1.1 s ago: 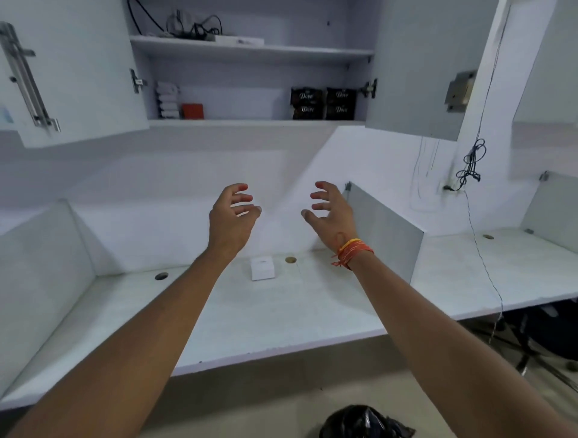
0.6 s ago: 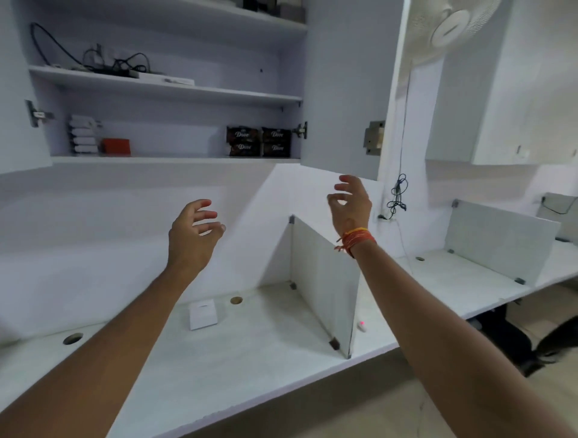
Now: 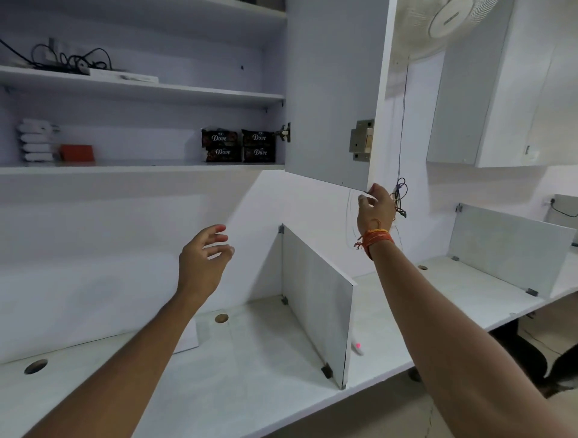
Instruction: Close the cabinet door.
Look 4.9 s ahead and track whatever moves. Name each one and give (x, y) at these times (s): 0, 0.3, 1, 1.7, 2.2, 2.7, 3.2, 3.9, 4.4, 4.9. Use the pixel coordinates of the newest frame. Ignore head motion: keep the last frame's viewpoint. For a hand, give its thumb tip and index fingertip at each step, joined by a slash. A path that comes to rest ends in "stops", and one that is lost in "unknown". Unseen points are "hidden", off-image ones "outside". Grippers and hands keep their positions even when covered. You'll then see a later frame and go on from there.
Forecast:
cabinet door with keyhole lock: (336, 90) (315, 95) (185, 110) (206, 114) (218, 112) (153, 131) stops
left hand: (231, 249)/(226, 230) (237, 229)/(236, 219) (211, 163)/(208, 154) (172, 161)/(168, 157) (165, 157)/(163, 159) (162, 160)/(160, 162) outside outside outside (32, 201)/(8, 181)
right hand: (364, 200)/(365, 192) (340, 190)/(341, 193) (223, 190)/(223, 187) (198, 172)/(200, 179) (190, 174)/(194, 178) (191, 174)/(191, 179) (68, 200)/(69, 200) outside outside (70, 182)/(58, 178)

